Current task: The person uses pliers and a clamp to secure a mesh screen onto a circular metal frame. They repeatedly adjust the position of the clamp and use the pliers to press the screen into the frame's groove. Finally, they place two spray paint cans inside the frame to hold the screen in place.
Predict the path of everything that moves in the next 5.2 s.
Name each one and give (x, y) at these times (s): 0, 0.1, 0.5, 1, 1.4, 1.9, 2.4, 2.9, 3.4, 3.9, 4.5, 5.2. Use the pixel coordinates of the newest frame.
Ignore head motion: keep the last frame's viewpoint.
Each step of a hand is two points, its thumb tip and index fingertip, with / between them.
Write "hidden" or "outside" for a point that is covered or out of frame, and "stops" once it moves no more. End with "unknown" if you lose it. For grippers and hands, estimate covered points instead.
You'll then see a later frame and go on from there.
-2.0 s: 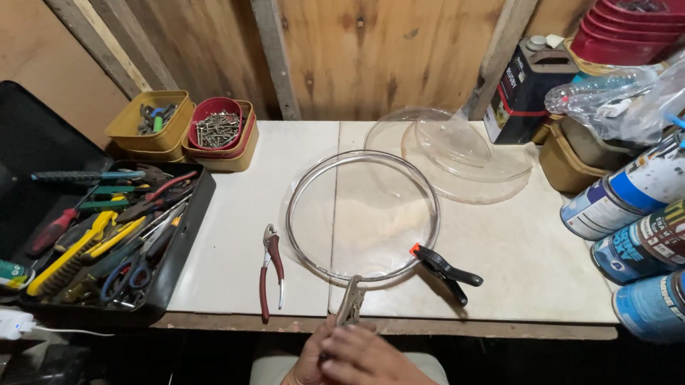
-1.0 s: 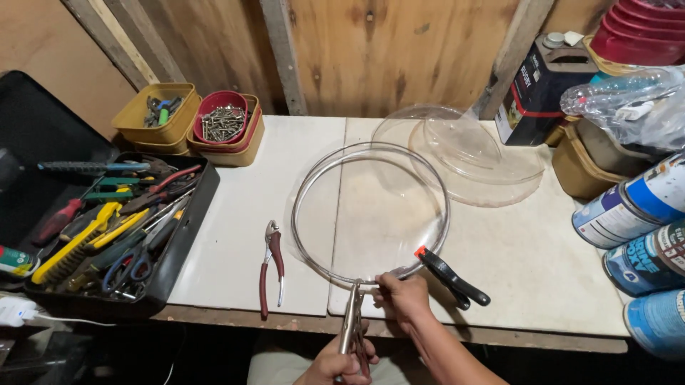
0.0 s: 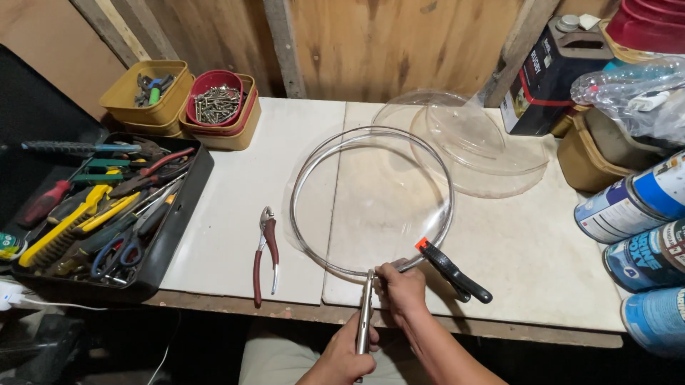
left hand: (366, 361)/(377, 329) (368, 359)/(379, 330) (376, 356)/(376, 342) (372, 358)/(375, 345) (377, 351)/(378, 340) (375, 355)/(379, 345) (378, 352)/(381, 340) (364, 356)/(372, 347) (367, 357)/(373, 343) (372, 351)/(379, 339) (366, 344)/(368, 338) (365, 346)/(367, 341)

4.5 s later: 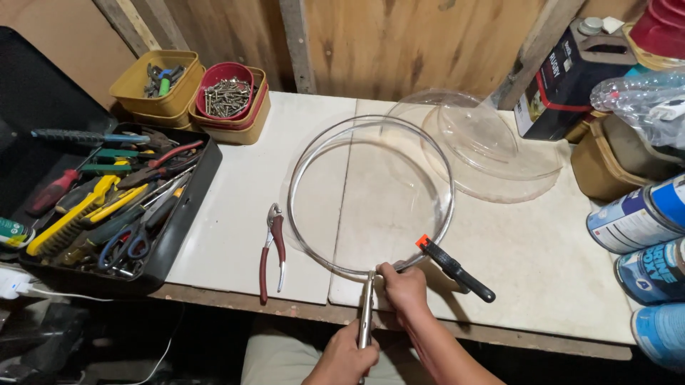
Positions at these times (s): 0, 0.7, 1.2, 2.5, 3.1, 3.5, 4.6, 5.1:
circular metal frame with clear screen: (372, 196) (375, 194) (377, 197) (383, 204) stops
black spring clamp with orange tips: (454, 268) (456, 268) (458, 270) (464, 276) stops

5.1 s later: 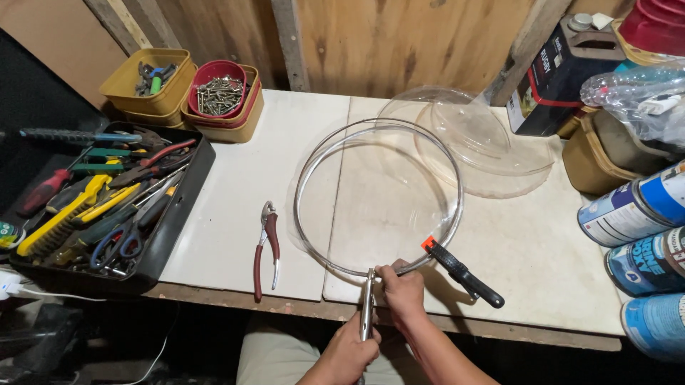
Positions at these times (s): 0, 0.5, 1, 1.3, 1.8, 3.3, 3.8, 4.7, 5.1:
circular metal frame with clear screen: (378, 198) (379, 198) (378, 198) (379, 200) (376, 205) (382, 212) (383, 218) (375, 227) (375, 228)
silver locking pliers: (367, 309) (369, 312) (370, 312) (370, 312) (370, 314) (368, 312) (365, 325) (366, 333) (367, 334)
red-handled slip-joint pliers: (267, 244) (267, 244) (267, 244) (267, 244) (267, 244) (269, 241) (291, 306) (337, 333) (335, 334)
black spring clamp with orange tips: (460, 272) (461, 271) (461, 271) (461, 272) (457, 278) (461, 288) (458, 300) (455, 314) (456, 315)
left hand: (373, 340)/(377, 325) (372, 349)/(379, 337) (377, 348)/(380, 340) (374, 337)/(374, 348) (376, 343)/(376, 352) (278, 269)/(257, 252) (307, 320)/(297, 336) (334, 353)/(351, 331) (334, 348)/(342, 354)
right hand: (381, 267)/(391, 280) (381, 265)/(391, 280) (381, 264)/(392, 280) (382, 265)/(391, 280) (378, 270)/(385, 298) (344, 376)/(346, 377) (348, 383)/(351, 384) (364, 372)/(352, 383) (359, 379)/outside

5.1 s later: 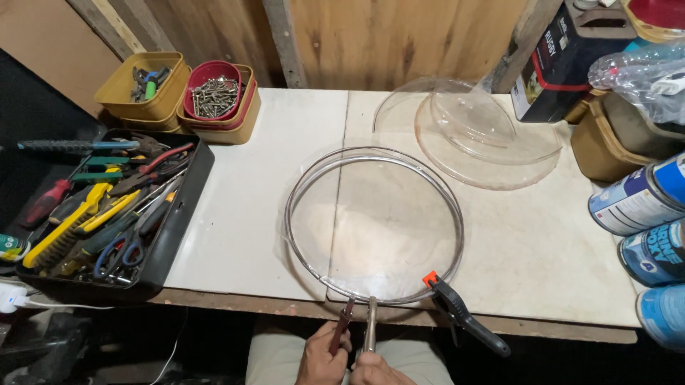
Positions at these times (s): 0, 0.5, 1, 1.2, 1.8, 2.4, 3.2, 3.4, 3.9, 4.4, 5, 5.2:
silver locking pliers: (370, 333) (371, 330) (366, 331) (367, 330) (366, 330) (362, 329) (356, 333) stops
black spring clamp with orange tips: (460, 311) (460, 311) (457, 312) (456, 312) (456, 313) (452, 310) (447, 315) stops
left hand: (339, 347)/(347, 352) (339, 352)/(354, 340) (336, 350)/(343, 352) (341, 352)/(354, 342) (341, 350)/(353, 341) (325, 362)/(341, 355) (320, 357)/(317, 364) (322, 363)/(329, 369) (325, 360)/(321, 364) (327, 360)/(324, 369) (329, 358)/(322, 364) (324, 363)/(328, 367)
right hand: (363, 378)/outside (361, 379)/(356, 383) (365, 372)/(353, 383) (360, 377)/outside (354, 378)/outside (356, 372)/(338, 362) outside outside/(325, 383) outside (334, 384)/(326, 381) (337, 379)/(333, 384) outside

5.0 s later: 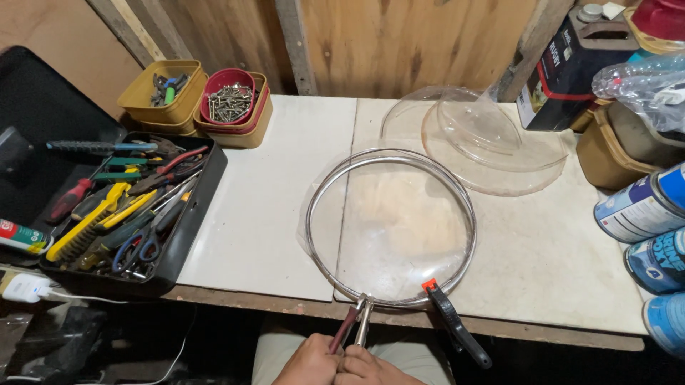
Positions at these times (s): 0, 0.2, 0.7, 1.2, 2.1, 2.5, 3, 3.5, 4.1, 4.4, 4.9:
circular metal frame with clear screen: (391, 228) (391, 227) (391, 227) (388, 229) (390, 222) (385, 197) (383, 194) (378, 197) (377, 199) (373, 202) (379, 203)
silver locking pliers: (362, 333) (362, 332) (363, 332) (369, 331) (382, 315) (362, 284) (353, 292) (339, 304) (281, 268) (276, 238) (271, 240)
red-handled slip-joint pliers: (344, 330) (339, 330) (340, 330) (339, 332) (335, 326) (293, 276) (294, 257) stops
black spring clamp with orange tips: (452, 320) (453, 319) (453, 320) (454, 319) (472, 305) (453, 272) (444, 270) (441, 275) (437, 282) (430, 286) (411, 301)
left hand: (335, 357)/(328, 363) (330, 362)/(334, 366) (335, 361)/(327, 362) (332, 359)/(345, 354) (329, 348)/(336, 348) (292, 300)/(288, 278) (348, 291)/(355, 305) (342, 310)/(350, 310) (283, 302)/(277, 262) (279, 265)/(271, 232) (408, 320)/(415, 319)
right hand: (342, 378)/(338, 383) outside outside (360, 370)/(351, 370) (367, 372)/(373, 377) (336, 334)/(336, 334) (325, 343)/(319, 329) (471, 233)/(478, 237) (439, 231)/(447, 254) (437, 235)/(437, 248) (430, 250)/(429, 262)

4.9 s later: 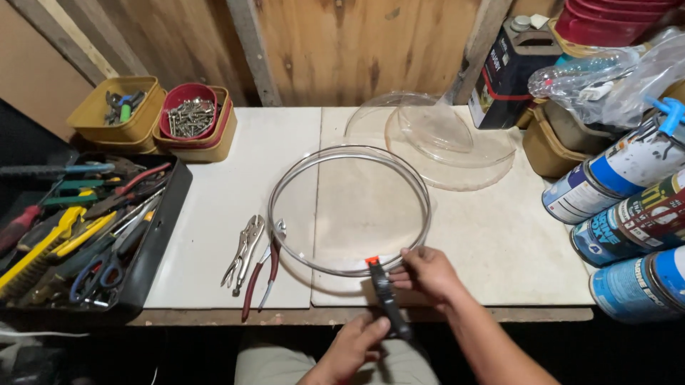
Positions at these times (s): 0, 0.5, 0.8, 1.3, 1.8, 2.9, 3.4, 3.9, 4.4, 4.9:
circular metal frame with clear screen: (349, 210) (351, 227) (351, 227) (359, 224) (368, 222) (355, 228) (353, 228) (372, 220) (371, 217) (367, 216)
black spring clamp with orange tips: (386, 301) (363, 322) (361, 321) (362, 321) (369, 320) (374, 319) (370, 318) (370, 313) (374, 311) (376, 312)
left hand: (385, 320)/(393, 318) (388, 370)/(386, 318) (385, 369)/(371, 345) (381, 368)/(388, 333) (388, 367)/(374, 351) (389, 364)/(382, 337) (386, 363)/(383, 326) (383, 350)/(383, 341) (388, 346)/(384, 346) (391, 342)/(393, 333)
right hand: (401, 250)/(401, 262) (389, 282)/(391, 294) (389, 283)/(392, 297) (391, 286)/(395, 301) (389, 290)/(395, 305) (407, 284)/(420, 293) (397, 279)/(398, 296) (392, 282)/(390, 293) stops

